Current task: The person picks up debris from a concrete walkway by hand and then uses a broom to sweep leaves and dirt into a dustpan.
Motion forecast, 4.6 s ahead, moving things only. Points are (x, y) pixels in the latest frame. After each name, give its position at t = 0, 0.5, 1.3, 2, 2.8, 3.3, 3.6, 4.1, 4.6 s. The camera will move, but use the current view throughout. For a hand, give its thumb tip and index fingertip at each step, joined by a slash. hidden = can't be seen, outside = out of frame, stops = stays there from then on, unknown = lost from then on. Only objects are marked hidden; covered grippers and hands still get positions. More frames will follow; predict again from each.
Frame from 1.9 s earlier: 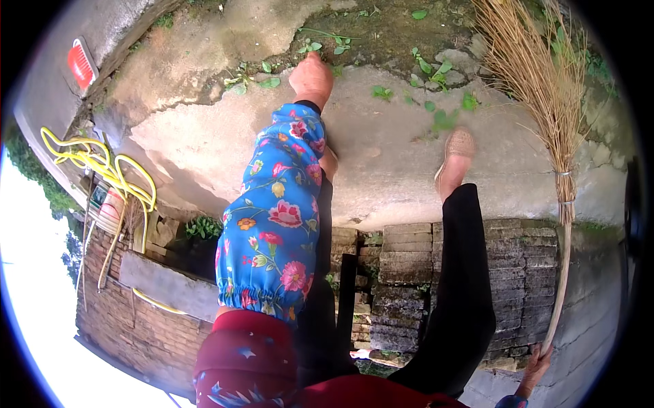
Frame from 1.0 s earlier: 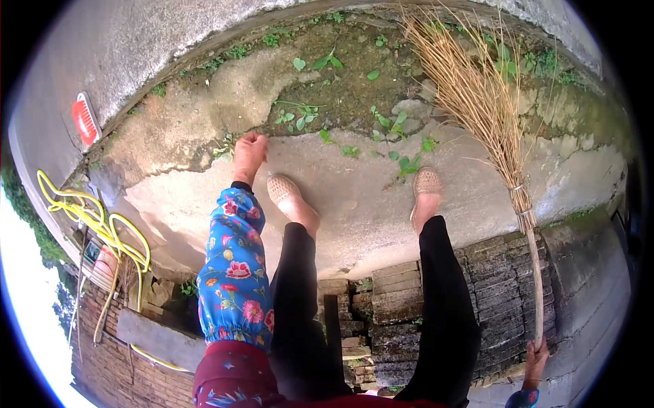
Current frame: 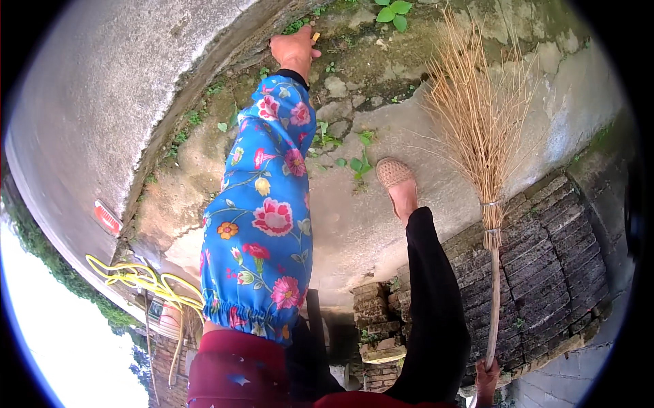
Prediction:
straw broom with wooden handle: (492, 209) (490, 211) (485, 210) (481, 219) (470, 200) (467, 204) (462, 211) (469, 208) (460, 209)
broad-leaved green weed: (392, 12) (392, 12) (392, 12) (392, 12) (392, 12) (354, 2) outside (450, 79) outside
left hand: (311, 28)/(309, 40) (311, 57)/(311, 59) (295, 90)/(277, 88) (315, 129)/(305, 122) (388, 28)/(372, 4) (351, 12)/(334, 11) outside/(336, 7) (429, 73)/(436, 61) outside
right hand: (479, 362)/(484, 363) (472, 358)/(474, 360) (469, 352)/(472, 354) (457, 349)/(460, 350) (462, 342)/(462, 342) (466, 340)/(465, 342) (461, 347)/(462, 347) (454, 346)/(457, 348) (445, 346)/(448, 347)

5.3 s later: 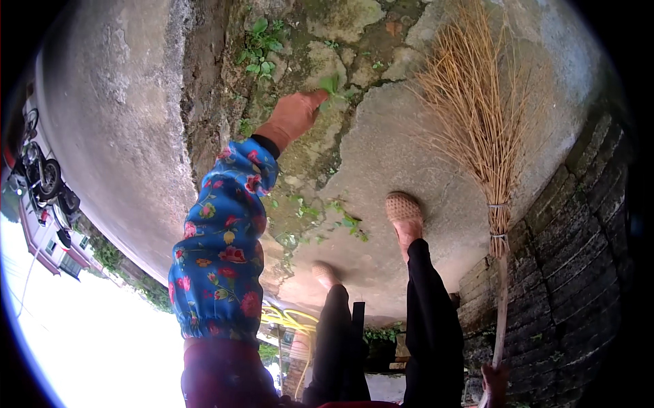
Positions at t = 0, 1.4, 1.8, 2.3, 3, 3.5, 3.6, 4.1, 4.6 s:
straw broom with wooden handle: hidden (489, 212) (467, 208) (455, 209) (482, 216) (414, 401) outside (282, 396) outside
broad-leaved green weed: (333, 90) (344, 134) stops
left hand: (317, 114)/(327, 91) (257, 62)/(262, 58) (278, 33)/(279, 10) outside (270, 177)/(261, 164) (269, 335)/(227, 311) (274, 356)/(227, 328) (306, 386)/(314, 385) (367, 383)/(373, 380)

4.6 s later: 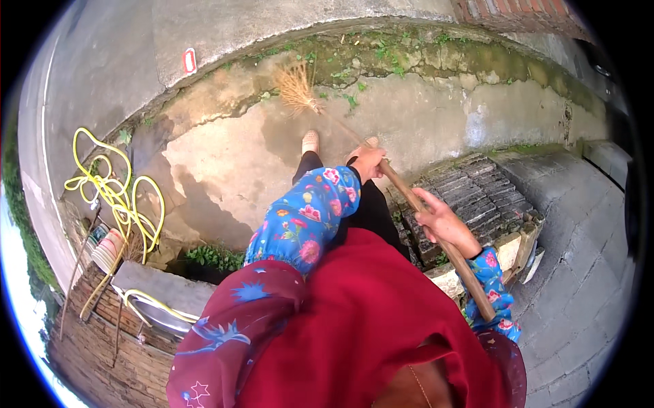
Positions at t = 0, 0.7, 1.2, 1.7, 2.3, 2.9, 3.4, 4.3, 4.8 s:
straw broom with wooden handle: (380, 165) (356, 177) (459, 170) (314, 157) (457, 179) (450, 164) (363, 143) (409, 93) (409, 91)
left hand: (382, 151)/(382, 155) (326, 150)/(326, 152) (445, 154)/(441, 156) (282, 143)/(288, 150) (449, 166)/(444, 169) (448, 156)/(436, 154) (344, 127)/(345, 132) (280, 110)/(280, 114) (265, 104)/(255, 110)
right hand: (415, 217)/(412, 191) (513, 245)/(486, 250) (549, 365)/(537, 360) (410, 157)/(400, 156) (567, 300)/(567, 296) (550, 326)/(552, 318) (519, 215)/(514, 202) (487, 136)/(481, 132) unknown

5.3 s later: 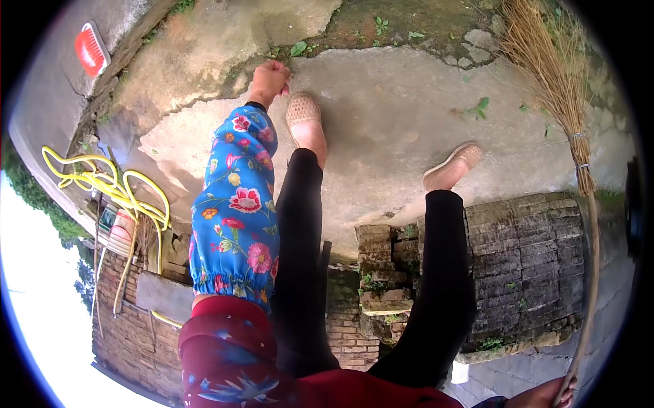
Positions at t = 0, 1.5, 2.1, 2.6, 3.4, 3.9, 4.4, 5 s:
straw broom with wooden handle: (587, 186) (602, 256) outside outside outside outside (555, 390) (573, 369)
left hand: (286, 70)/(285, 73) (529, 177)/(504, 108) (499, 394)/(507, 380) (424, 333)/(432, 333) (477, 312)/(472, 307) (534, 382)/(529, 380) (573, 311)/(570, 310) (589, 273)/(584, 278)

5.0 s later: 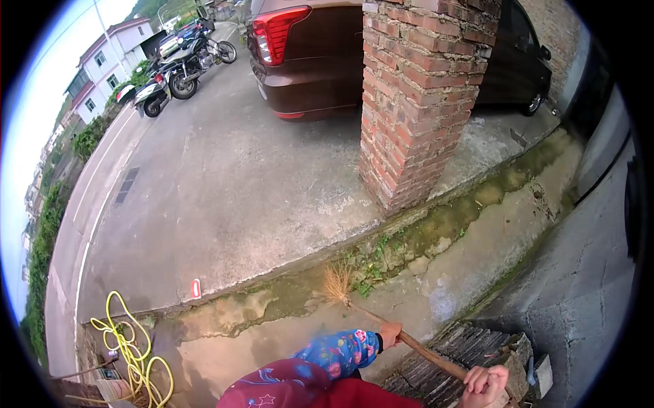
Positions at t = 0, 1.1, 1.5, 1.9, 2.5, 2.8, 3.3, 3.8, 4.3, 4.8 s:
straw broom with wooden handle: (405, 338) (306, 361) (313, 359) (419, 347) (449, 353) (471, 329) (438, 319) (496, 290) (498, 285) (506, 270)
left hand: (400, 325)/(401, 330) (318, 351)/(319, 358) (307, 352)/(309, 358) (415, 345)/(416, 351) (440, 352)/(441, 360) (465, 326)/(465, 335) (415, 316)/(417, 322) (490, 293)/(490, 299) (491, 291)/(489, 298) (499, 277)/(497, 284)
right hand: (496, 374)/(493, 369) (378, 380)/(382, 374) (377, 371)/(379, 367) (511, 369)/(510, 365) (562, 367)/(561, 368) (563, 372)/(559, 377) (517, 326)/(518, 321) (594, 311)/(592, 314) (591, 303)/(588, 303) (587, 290)/(583, 289)

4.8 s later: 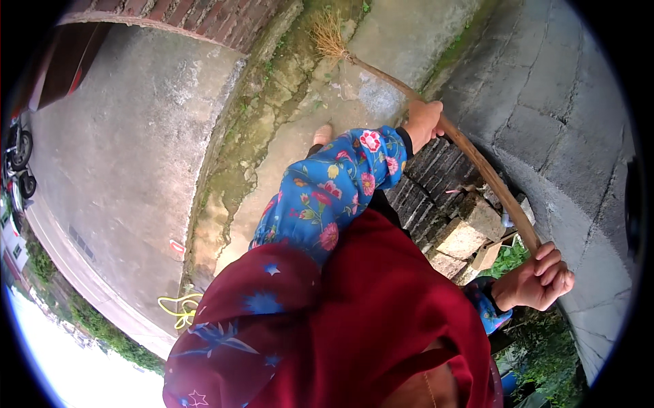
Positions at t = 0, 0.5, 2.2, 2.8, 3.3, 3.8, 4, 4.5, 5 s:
straw broom with wooden handle: (446, 124) (448, 100) (505, 67) (493, 17) (480, 6) (480, 8) (500, 9) (522, 31) (530, 20)
left hand: (439, 104)/(438, 116) (428, 84)/(430, 94) (494, 62)/(498, 75) (480, 22)/(481, 28) (458, 19)/(460, 24) (456, 19)/(457, 23) (475, 16)/(476, 21) (498, 44)/(501, 51) (511, 22)/(515, 34)
right hand: (566, 275)/(558, 279) (582, 206)/(587, 202) unknown

